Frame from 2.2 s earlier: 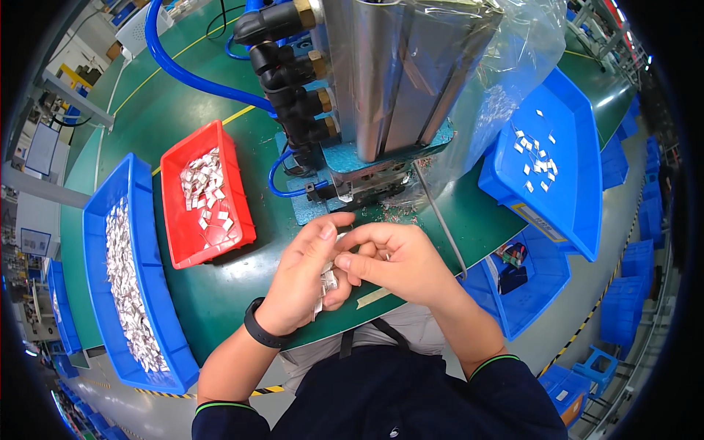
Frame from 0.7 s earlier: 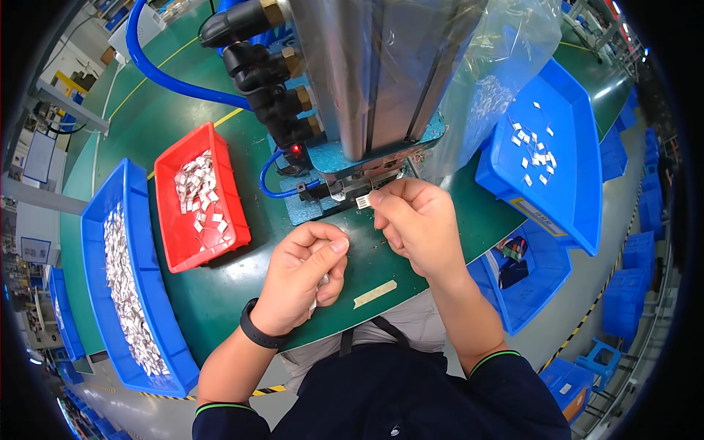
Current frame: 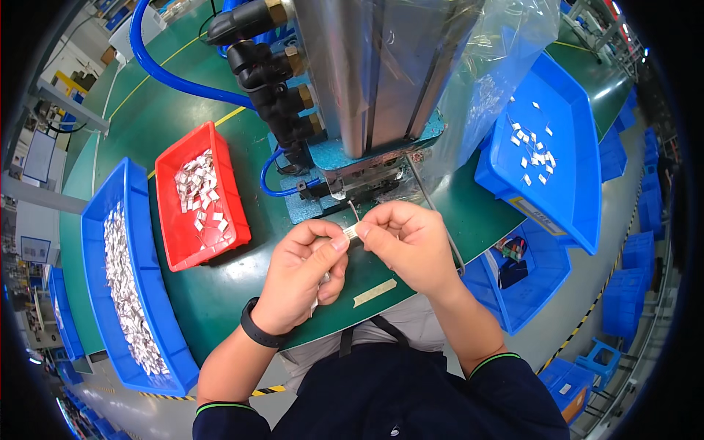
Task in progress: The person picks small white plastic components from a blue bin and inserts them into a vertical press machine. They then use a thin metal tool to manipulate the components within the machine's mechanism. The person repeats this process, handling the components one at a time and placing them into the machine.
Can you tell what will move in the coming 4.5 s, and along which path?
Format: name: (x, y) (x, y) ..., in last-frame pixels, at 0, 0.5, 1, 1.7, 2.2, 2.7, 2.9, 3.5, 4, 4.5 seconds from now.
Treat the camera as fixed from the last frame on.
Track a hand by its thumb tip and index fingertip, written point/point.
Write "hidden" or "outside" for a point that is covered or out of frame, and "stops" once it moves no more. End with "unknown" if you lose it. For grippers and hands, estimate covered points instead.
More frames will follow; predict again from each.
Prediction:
white component with wire leads: hidden hidden (337, 243) (346, 262) (365, 245) (366, 232) (372, 210) (371, 200) (352, 232) hidden
small bunch of white components: hidden (380, 255) (383, 251) (385, 258) hidden hidden hidden hidden (392, 241) hidden
left hand: (338, 241)/(341, 238) (312, 221)/(341, 226) (341, 241)/(352, 234) (336, 240)/(341, 245) (334, 239)/(339, 246) (337, 241)/(344, 243) (339, 242)/(346, 242) (339, 241)/(345, 244) (340, 241)/(344, 245) (319, 234)/(332, 233)
right hand: (362, 228)/(362, 229) (355, 236)/(350, 232) (351, 260)/(352, 253) (351, 259)/(351, 261) (371, 242)/(370, 256) (374, 228)/(371, 241) (381, 206)/(375, 218) (380, 195)/(375, 208) (359, 234)/(357, 238) (354, 240)/(356, 241)

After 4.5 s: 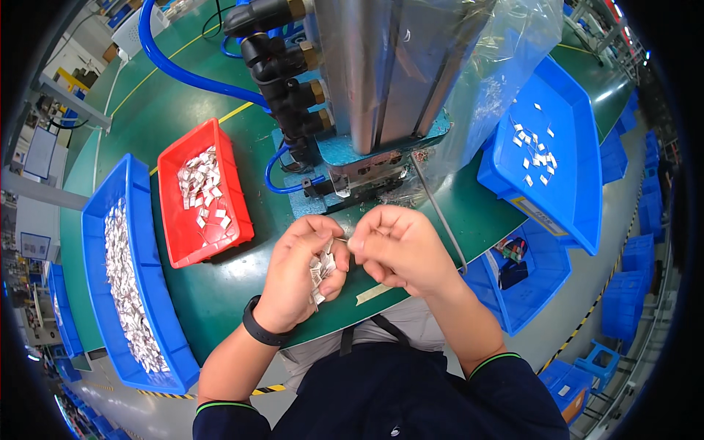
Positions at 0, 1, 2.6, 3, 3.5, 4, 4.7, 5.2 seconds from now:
bunch of white components: (321, 273) (324, 280) (322, 276) (324, 289) (325, 282) (320, 286) stops
white component with wire leads: hidden hidden hidden hidden (353, 233) (365, 235) (382, 195) (359, 242)
small bunch of white components: hidden hidden (383, 257) (374, 261) (391, 239) (398, 235) (407, 228) (399, 245)
left hand: (322, 231)/(335, 231) (336, 236)/(342, 237) (326, 225)/(343, 226) (333, 229)/(343, 223) (341, 234)/(349, 234) (334, 232)/(341, 235) (337, 233)/(341, 238) (339, 232)/(351, 233)
right hand: (358, 238)/(359, 238) (377, 218)/(376, 230) (361, 240)/(361, 240) (337, 267)/(336, 254) (356, 237)/(357, 238) (372, 234)/(375, 241) (393, 194)/(394, 203) (364, 240)/(369, 245)

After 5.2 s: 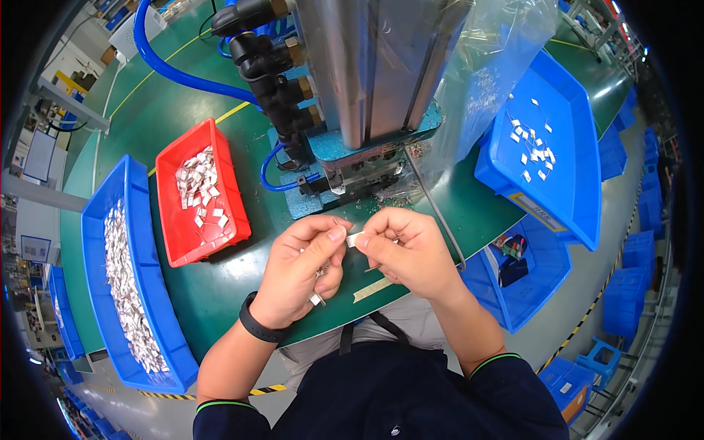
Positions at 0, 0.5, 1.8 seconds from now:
small bunch of white components: (396, 242) (379, 259) (402, 245)

